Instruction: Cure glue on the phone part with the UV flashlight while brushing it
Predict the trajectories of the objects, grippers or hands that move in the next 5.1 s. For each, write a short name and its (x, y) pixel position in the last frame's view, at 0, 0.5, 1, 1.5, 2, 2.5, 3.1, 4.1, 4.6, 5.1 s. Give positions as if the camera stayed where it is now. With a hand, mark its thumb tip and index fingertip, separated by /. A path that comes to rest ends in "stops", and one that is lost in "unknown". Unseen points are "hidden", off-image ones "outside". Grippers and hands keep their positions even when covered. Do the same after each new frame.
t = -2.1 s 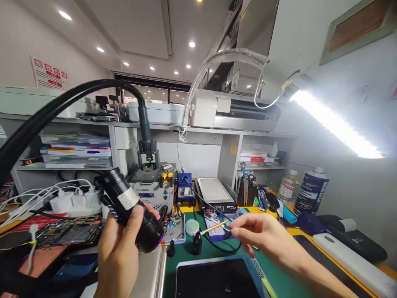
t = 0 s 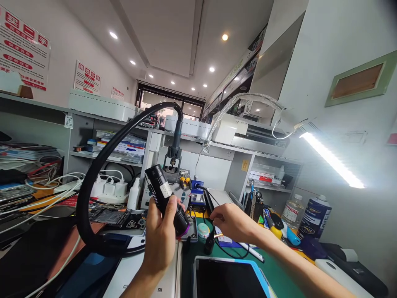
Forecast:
right hand: (209, 221)/(211, 223) (209, 221)/(212, 224) (209, 221)/(212, 224) (209, 221)/(212, 225) (209, 222)/(212, 225) (209, 222)/(212, 225) (209, 221)/(212, 225) (210, 220)/(214, 225) (215, 218)/(212, 218) (225, 231)/(210, 226)

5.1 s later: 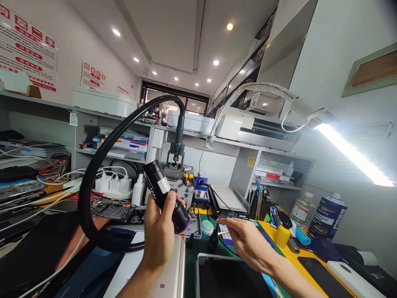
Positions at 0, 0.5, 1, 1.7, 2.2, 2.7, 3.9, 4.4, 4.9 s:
black UV flashlight with purple rim: (166, 195) (170, 197) (173, 197) (173, 197) (173, 196) (172, 196) (172, 196) (176, 198) (178, 200)
left hand: (174, 191)/(173, 195) (178, 193)/(176, 196) (184, 194)/(179, 199) (183, 194)/(180, 201) (182, 193)/(179, 197) (181, 193)/(179, 197) (181, 193)/(179, 198) (186, 195)/(180, 200) (185, 195)/(183, 200)

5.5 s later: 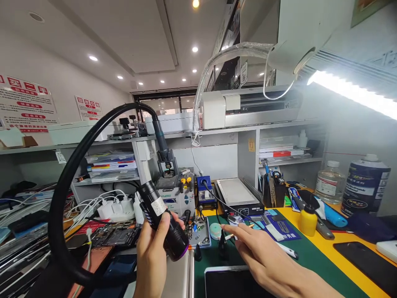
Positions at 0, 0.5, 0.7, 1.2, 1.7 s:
black UV flashlight with purple rim: (163, 220) (164, 222) (161, 223) (139, 221) (156, 243)
left hand: (167, 214)/(170, 216) (158, 210)/(165, 207) (156, 213)/(162, 210) (140, 202)/(137, 207) (154, 217)/(146, 237)
right hand: (240, 242)/(222, 234) (243, 240)/(225, 227) (244, 240)/(227, 226) (246, 244)/(230, 232) (250, 251)/(230, 238)

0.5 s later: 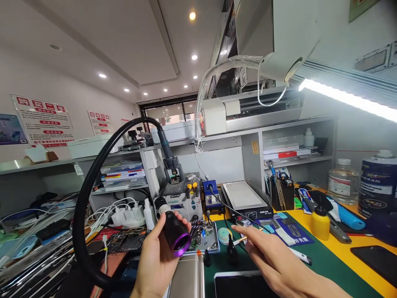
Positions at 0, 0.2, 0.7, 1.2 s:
black UV flashlight with purple rim: (172, 228) (170, 228) (149, 227) (166, 249)
left hand: (166, 215)/(173, 213) (165, 218)/(170, 216) (149, 208)/(147, 214) (164, 223)/(157, 242)
right hand: (251, 245)/(232, 232) (251, 244)/(233, 230) (254, 248)/(237, 236) (258, 255)/(237, 242)

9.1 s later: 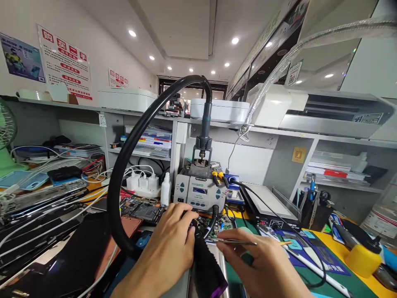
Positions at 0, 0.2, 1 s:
left hand: (189, 225)/(199, 217) (190, 225)/(200, 220) (194, 232)/(202, 243)

